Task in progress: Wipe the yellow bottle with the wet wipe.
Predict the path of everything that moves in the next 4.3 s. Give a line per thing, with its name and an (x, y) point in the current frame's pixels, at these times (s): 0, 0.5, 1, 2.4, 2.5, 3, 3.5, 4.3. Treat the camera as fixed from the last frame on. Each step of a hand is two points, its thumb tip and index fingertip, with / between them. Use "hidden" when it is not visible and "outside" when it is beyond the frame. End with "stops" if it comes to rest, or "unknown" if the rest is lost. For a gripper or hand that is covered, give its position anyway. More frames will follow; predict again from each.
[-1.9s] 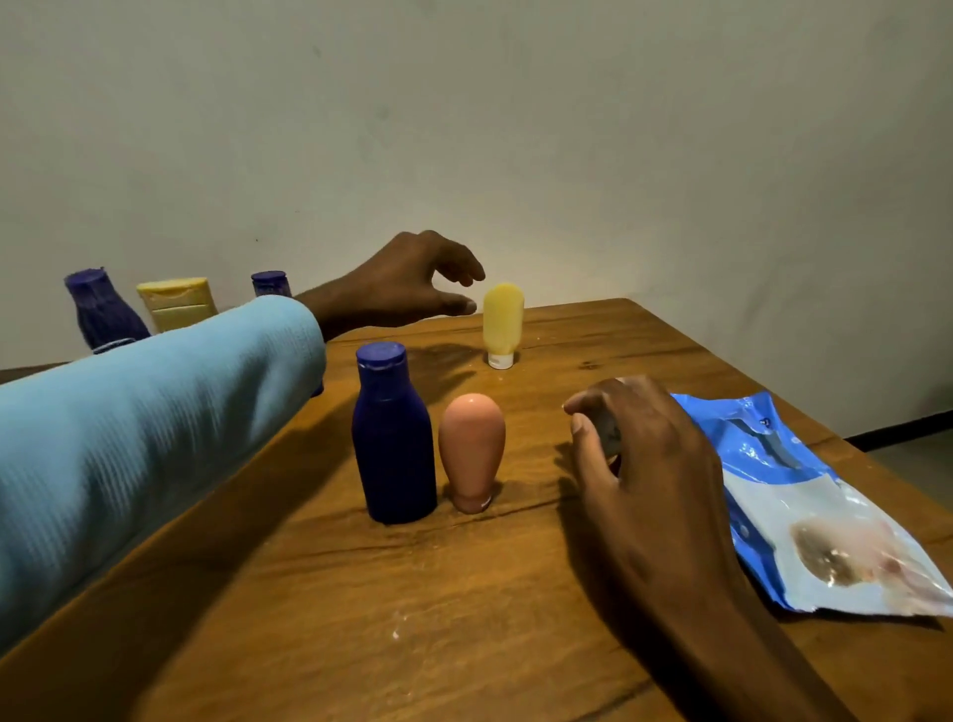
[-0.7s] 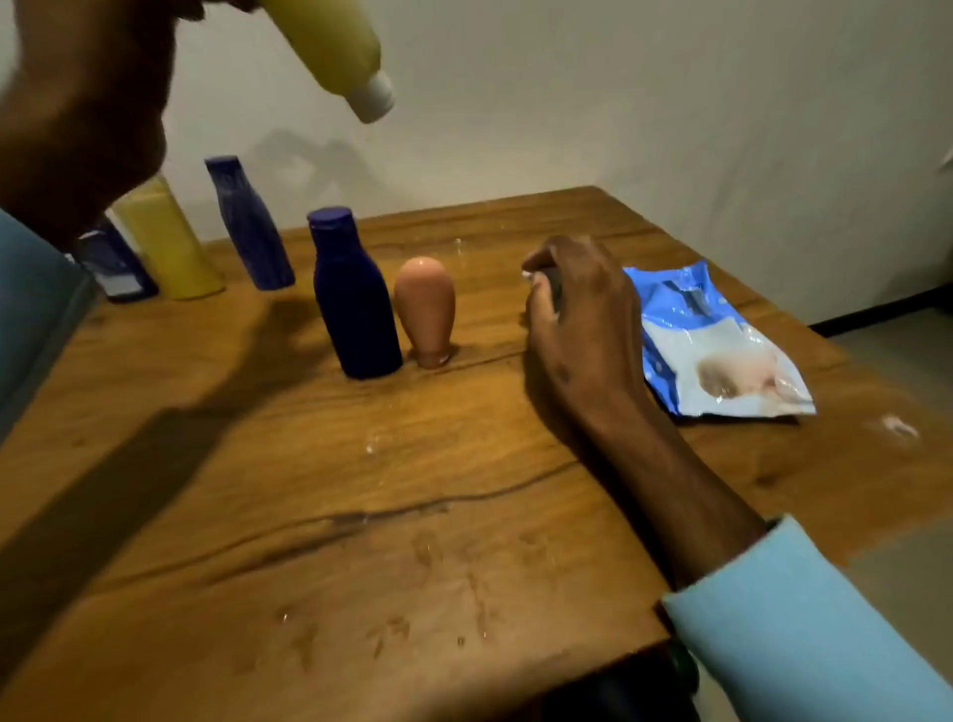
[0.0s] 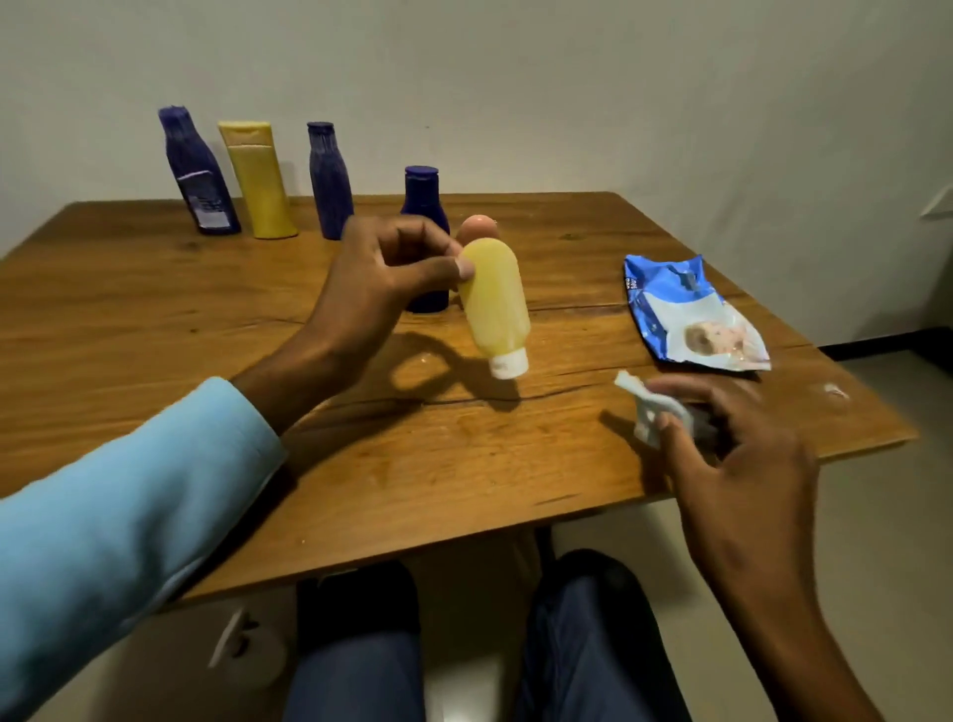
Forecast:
small yellow bottle with white cap: (494, 305) (467, 304) (480, 335) (479, 345) (479, 346) stops
white wet wipe: (658, 414) (505, 420) (526, 363) (535, 395) (541, 352) (527, 399) (502, 309) (502, 335)
left hand: (462, 266)/(460, 265) (433, 272)/(435, 271) (463, 296)/(460, 292) (468, 301)/(465, 300) (466, 301)/(464, 300) (465, 301)/(463, 298) (463, 304)/(465, 302) (461, 303)/(459, 307)
right hand: (656, 416)/(649, 381) (496, 421)/(487, 392) (533, 358)/(527, 327) (524, 409)/(505, 377) (536, 364)/(519, 327) (518, 413)/(502, 384) (501, 322)/(488, 292) (494, 354)/(485, 311)

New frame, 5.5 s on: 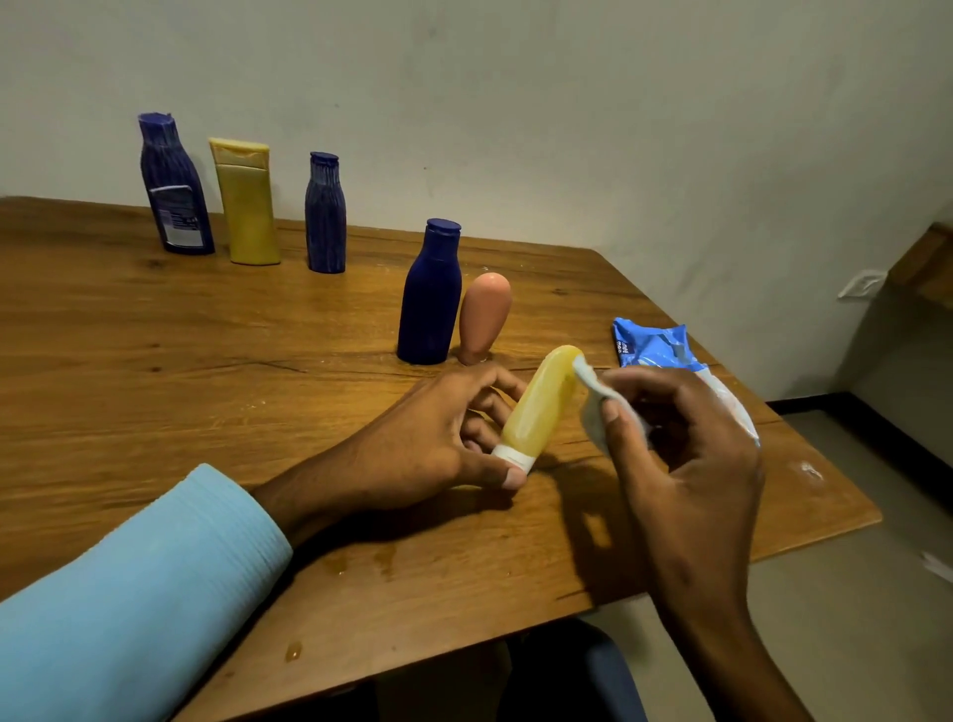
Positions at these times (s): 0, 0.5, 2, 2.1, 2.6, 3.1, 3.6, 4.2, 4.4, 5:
small yellow bottle with white cap: (539, 408) (558, 396) (549, 415) (553, 410) (562, 418) (560, 403) (553, 420) (561, 413) (557, 406) (563, 421)
white wet wipe: (605, 408) (555, 415) (589, 424) (546, 440) (647, 393) (543, 428) (601, 407) (676, 426) (629, 424) (642, 390)
left hand: (527, 476)/(535, 391) (522, 461)/(527, 421) (524, 465)/(517, 384) (528, 461)/(516, 387) (529, 469)/(524, 389) (508, 447)/(527, 390) (496, 451)/(526, 388) (506, 445)/(530, 376) (511, 451)/(515, 367) (500, 436)/(529, 387)
right hand: (608, 407)/(610, 375) (555, 438)/(553, 402) (572, 441)/(580, 391) (532, 460)/(537, 406) (633, 395)/(632, 357) (534, 448)/(525, 393) (586, 426)/(583, 371) (679, 432)/(677, 391) (620, 452)/(627, 389) (641, 405)/(625, 357)

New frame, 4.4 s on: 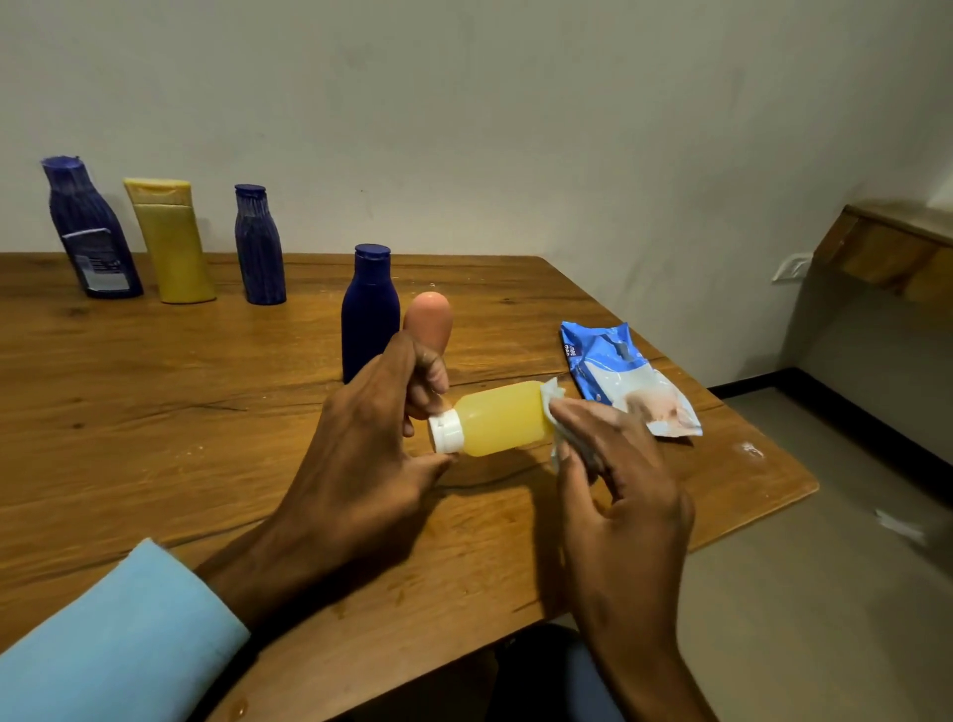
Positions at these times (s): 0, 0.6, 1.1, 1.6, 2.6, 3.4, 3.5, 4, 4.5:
small yellow bottle with white cap: (497, 418) (504, 433) (508, 401) (496, 387) (511, 422) (471, 367) (485, 375) (513, 409) (514, 363)
white wet wipe: (567, 429) (577, 394) (624, 386) (577, 379) (586, 402) (553, 447) (533, 439) (560, 424) (565, 374)
left hand: (459, 467)/(450, 385) (446, 454)/(465, 404) (475, 440)/(452, 391) (436, 385)/(464, 402) (475, 458)/(460, 404) (454, 409)/(420, 367) (468, 423)/(433, 374) (490, 441)/(475, 381) (526, 391)/(520, 333)
right hand: (563, 456)/(561, 395) (578, 409)/(557, 364) (641, 390)/(629, 350) (566, 394)/(570, 337) (580, 411)/(570, 363) (567, 439)/(541, 415) (547, 406)/(519, 410) (517, 428)/(514, 403) (523, 380)/(520, 351)

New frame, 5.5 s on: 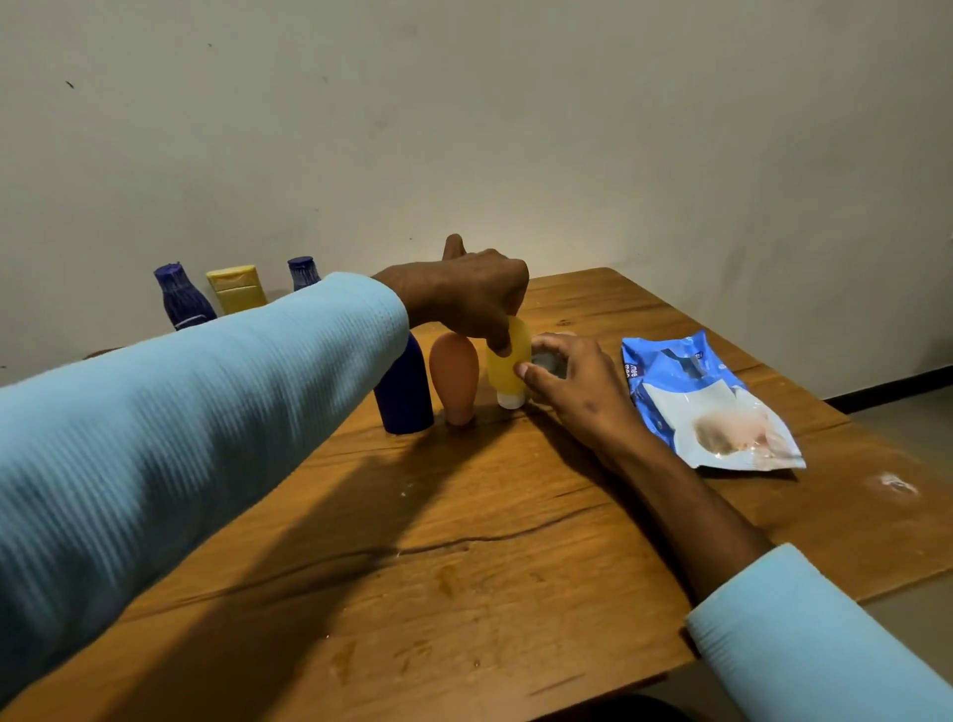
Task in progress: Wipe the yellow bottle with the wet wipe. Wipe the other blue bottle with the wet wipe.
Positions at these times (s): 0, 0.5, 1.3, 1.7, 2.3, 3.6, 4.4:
slim blue bottle with white streaks: (305, 277) (305, 277) (305, 277) (294, 311) (238, 410) (399, 592) (381, 614)
white wet wipe: (548, 362) (551, 367) (579, 350) (575, 354) (582, 355) (376, 701) (391, 489)
left hand: (517, 343)/(512, 311) (516, 350)/(513, 311) (282, 265)/(277, 237) (293, 259)/(302, 251) (198, 323)/(229, 321) (374, 475)/(393, 492) (361, 486)/(374, 504)
right hand: (524, 361)/(524, 338) (520, 369)/(524, 344) (585, 362)/(560, 346) (582, 367)/(561, 352) (593, 365)/(569, 354) (372, 709)/(367, 646) (388, 483)/(364, 461)

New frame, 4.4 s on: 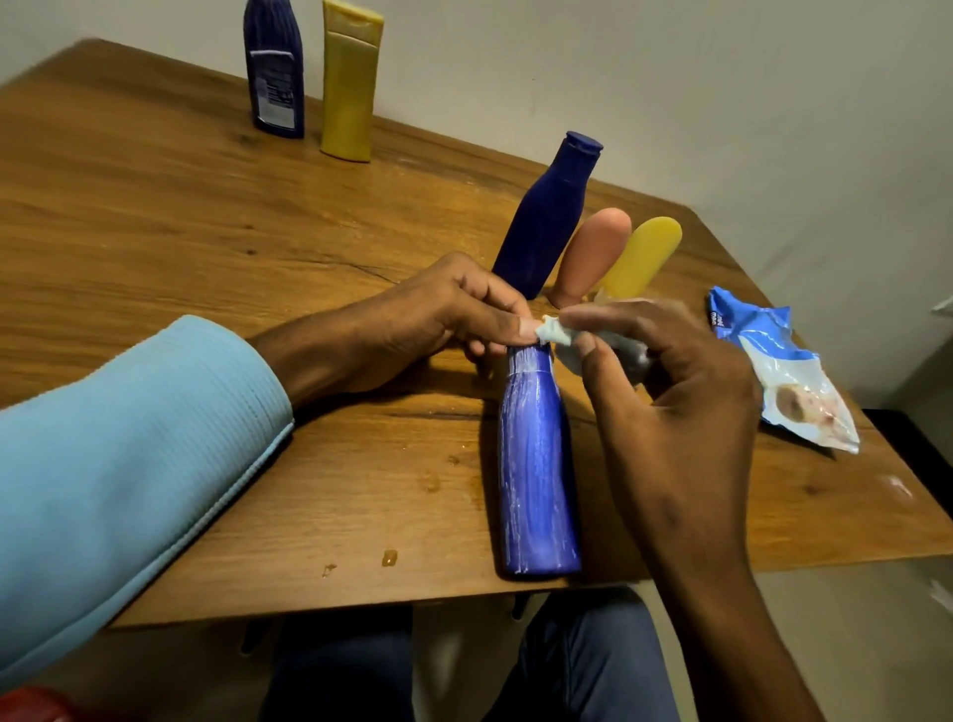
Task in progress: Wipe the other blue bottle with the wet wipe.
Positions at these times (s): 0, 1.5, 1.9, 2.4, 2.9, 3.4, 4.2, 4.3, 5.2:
slim blue bottle with white streaks: (535, 459) (528, 457) (537, 466) (525, 465) (518, 463) (519, 466) (480, 453) stops
white wet wipe: (590, 348) (570, 577) (582, 472) (593, 375) (567, 468) (596, 382) (596, 378) (572, 378) (575, 395)
left hand: (527, 333)/(531, 356) (539, 336)/(522, 354) (545, 340)/(510, 362) (559, 329)/(510, 360) (554, 330)/(504, 353) (549, 335)/(507, 362) (557, 320)/(517, 363) (548, 321)/(521, 360) (555, 321)/(510, 358)
right hand: (583, 341)/(572, 310) (577, 587)/(539, 589) unknown

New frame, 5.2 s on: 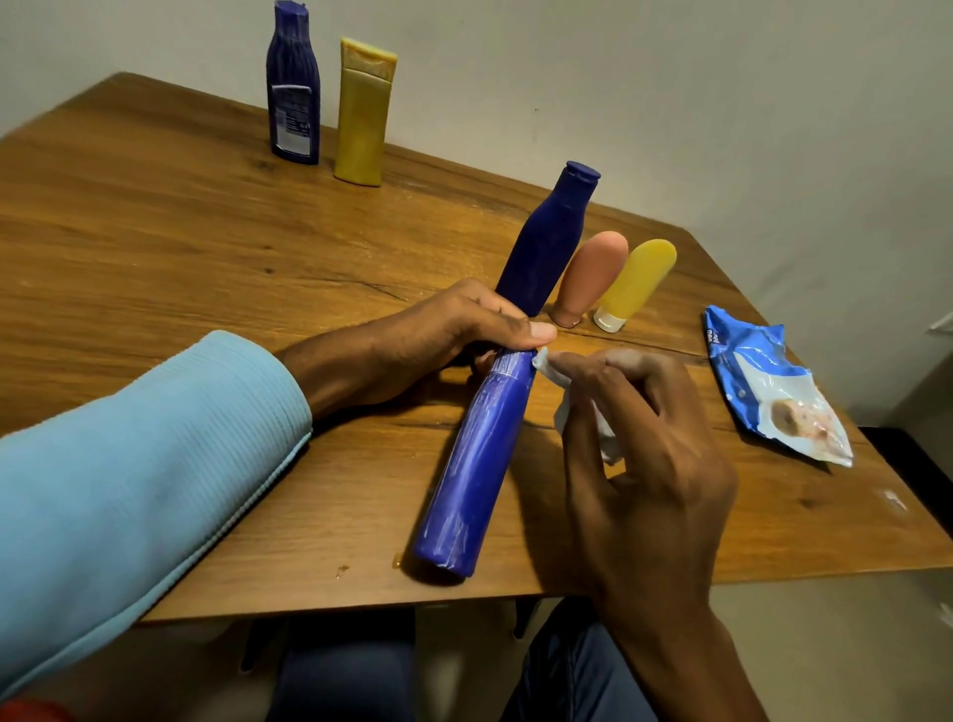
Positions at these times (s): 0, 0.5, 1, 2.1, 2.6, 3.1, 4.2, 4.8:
slim blue bottle with white streaks: (478, 462) (477, 459) (478, 458) (483, 455) (483, 444) stops
white wet wipe: (575, 405) (560, 410) (593, 438) (548, 491) (529, 514) (526, 531) (473, 558) (472, 560)
right hand: (577, 412)/(575, 357) (548, 407)/(559, 357) (584, 440)/(573, 393) (543, 488)/(527, 449) (527, 511)/(509, 468) (531, 525)/(513, 492) (499, 602)/(477, 543) (490, 603)/(475, 541)

